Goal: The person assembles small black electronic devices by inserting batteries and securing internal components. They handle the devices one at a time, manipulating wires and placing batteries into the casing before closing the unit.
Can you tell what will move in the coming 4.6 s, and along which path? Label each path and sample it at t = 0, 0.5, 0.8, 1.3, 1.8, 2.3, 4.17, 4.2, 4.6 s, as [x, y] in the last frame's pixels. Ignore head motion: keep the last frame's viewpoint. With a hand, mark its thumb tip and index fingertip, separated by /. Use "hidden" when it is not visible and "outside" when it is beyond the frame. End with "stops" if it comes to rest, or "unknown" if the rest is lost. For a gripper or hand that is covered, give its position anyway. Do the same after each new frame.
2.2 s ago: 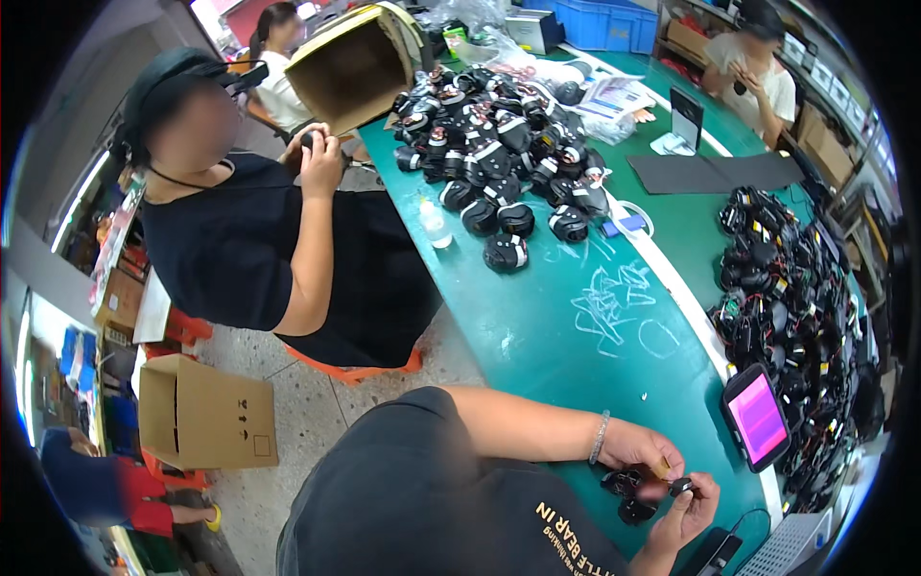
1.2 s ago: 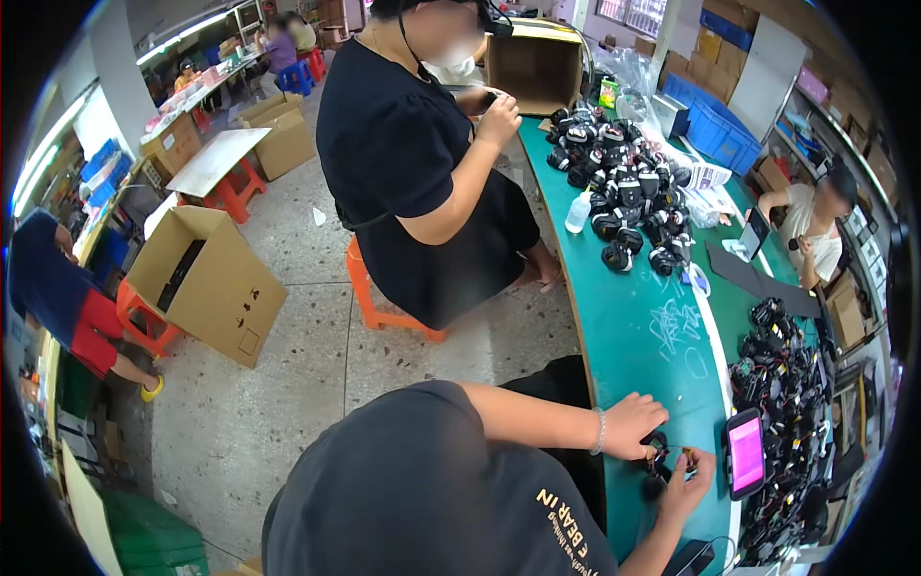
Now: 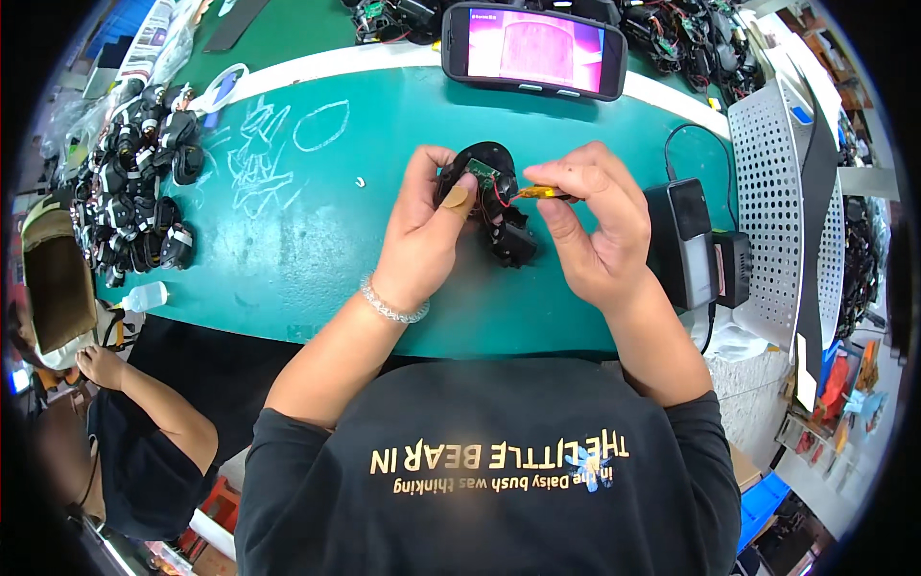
black plastic device casing with circuit board: [482, 184] [488, 198] [473, 180] [469, 183] [466, 156] [474, 208] [500, 235] stops
small silver battery with yellow tape: [544, 192] [540, 172] [548, 164] [547, 186] [526, 206] [543, 222] [522, 210] stops
left hand: [477, 178]/[470, 173] [499, 223]/[472, 166] [474, 190]/[473, 160] [465, 177]/[465, 158] [454, 181]/[431, 160] [470, 213]/[440, 205] [498, 235]/[482, 232] [499, 234]/[482, 232] [495, 241]/[487, 232]
right hand: [534, 197]/[534, 174] [532, 184]/[544, 165] [540, 175]/[552, 156] [536, 195]/[551, 174] [517, 219]/[528, 195] [530, 232]/[546, 214] [521, 219]/[529, 208] stops

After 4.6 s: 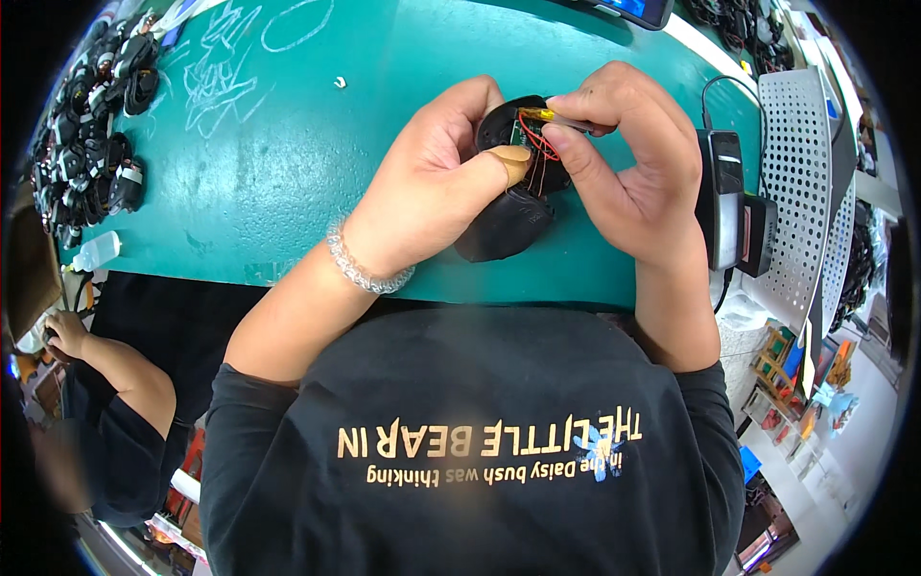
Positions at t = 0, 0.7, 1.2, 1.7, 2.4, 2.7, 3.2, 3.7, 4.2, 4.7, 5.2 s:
black plastic device casing with circuit board: [515, 156] [512, 162] [519, 170] [520, 133] [537, 142] [543, 153] [495, 122] [501, 129] [499, 127] [501, 134] [506, 145]
small silver battery with yellow tape: [554, 120] [543, 124] [551, 115] [561, 96] [541, 135] [535, 157] [538, 107] [547, 104] [543, 103] stops
left hand: [514, 159]/[503, 146] [519, 163]/[502, 154] [533, 153]/[527, 138] [536, 128]/[523, 107] [525, 154]/[526, 116] [514, 167]/[514, 124] [499, 126]/[483, 98] [503, 130]/[488, 107] [500, 127]/[490, 105] [499, 135]/[492, 110] [504, 140]/[502, 123]
right hand: [550, 133]/[567, 116] [546, 138]/[560, 123] [549, 123]/[554, 115] [555, 95]/[559, 95] [522, 156]/[544, 131] [511, 192]/[549, 135] [533, 124]/[559, 103] [538, 110]/[556, 102] [535, 111]/[554, 106] stops

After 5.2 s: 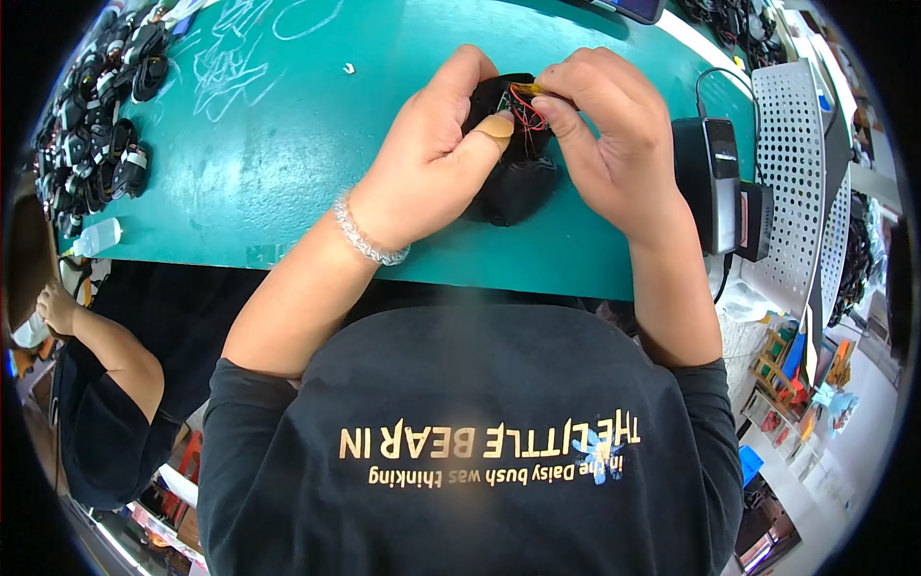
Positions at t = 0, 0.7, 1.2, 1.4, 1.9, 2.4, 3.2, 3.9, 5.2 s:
black plastic device casing with circuit board: [509, 127] [522, 123] [539, 124] [550, 125] [548, 135] [537, 125] [514, 123] [523, 107] [515, 157]
small silver battery with yellow tape: [541, 91] [548, 106] [555, 128] [560, 138] [553, 147] [554, 124] [540, 90] [545, 74] [530, 107]
left hand: [508, 121]/[505, 106] [521, 129]/[510, 102] [515, 136]/[528, 98] [519, 142]/[540, 101] [513, 157]/[541, 107] [518, 140]/[521, 106] [503, 121]/[499, 104] [509, 93]/[507, 80] [520, 121]/[507, 86]
right hand: [539, 100]/[550, 93] [541, 127]/[577, 109] [534, 149]/[547, 100] [534, 161]/[543, 112] [534, 171]/[539, 127] [524, 153]/[544, 104] [529, 92]/[535, 80] [595, 64]/[565, 78] [551, 108]/[541, 131]

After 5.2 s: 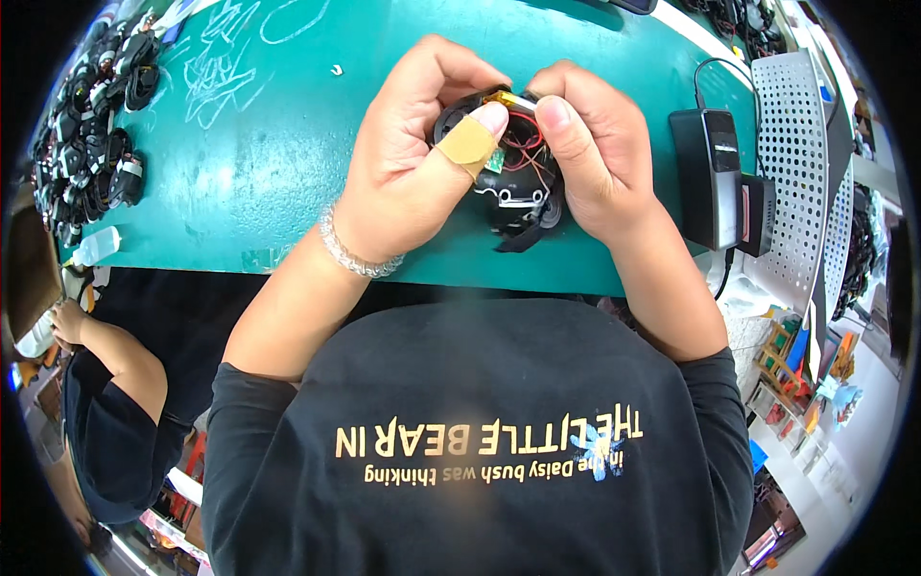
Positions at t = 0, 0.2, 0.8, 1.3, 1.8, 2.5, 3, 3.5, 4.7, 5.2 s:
black plastic device casing with circuit board: [504, 156] [505, 131] [506, 137] [518, 145] [515, 147] [507, 95] [503, 89] [510, 88] [503, 85] [512, 104]
small silver battery with yellow tape: [518, 104] [524, 107] [511, 145] [523, 156] [514, 157] [544, 79] [542, 65] [549, 72] [540, 69] [548, 95]
left hand: [507, 119]/[493, 83] [512, 130]/[485, 73] [533, 170]/[502, 108] [541, 185]/[515, 119] [521, 170]/[507, 123] [523, 126]/[488, 54] [520, 127]/[476, 58] [518, 123]/[479, 57] [510, 115]/[477, 62] [510, 134]/[494, 69]
right hand: [539, 104]/[531, 128] [530, 115]/[514, 116] [502, 173]/[501, 115] [514, 188]/[507, 126] [510, 169]/[501, 130] [530, 85]/[553, 68] [530, 75]/[547, 62] [535, 80]/[560, 63] [537, 79]/[548, 59] [539, 115]/[514, 93]

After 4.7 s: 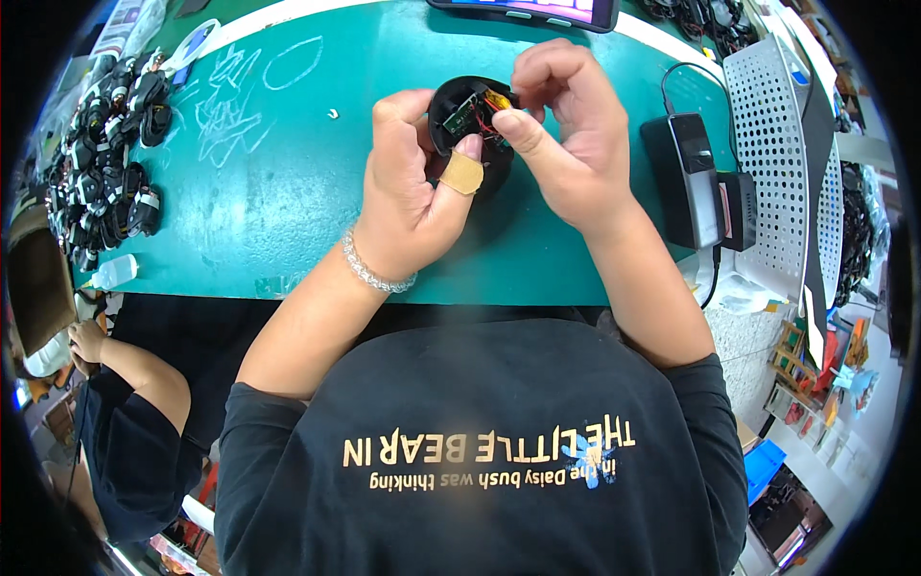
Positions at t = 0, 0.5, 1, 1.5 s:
black plastic device casing with circuit board: [471, 120] [478, 137] [474, 131] [441, 99]
small silver battery with yellow tape: [499, 102] [508, 124] [502, 121] [441, 82]
left hand: [480, 146]/[446, 102] [482, 163]/[459, 108] [479, 158]/[450, 106] [417, 95]/[425, 71]
right hand: [497, 112]/[507, 92] [500, 144]/[480, 126] [494, 144]/[475, 120] [457, 199]/[464, 89]

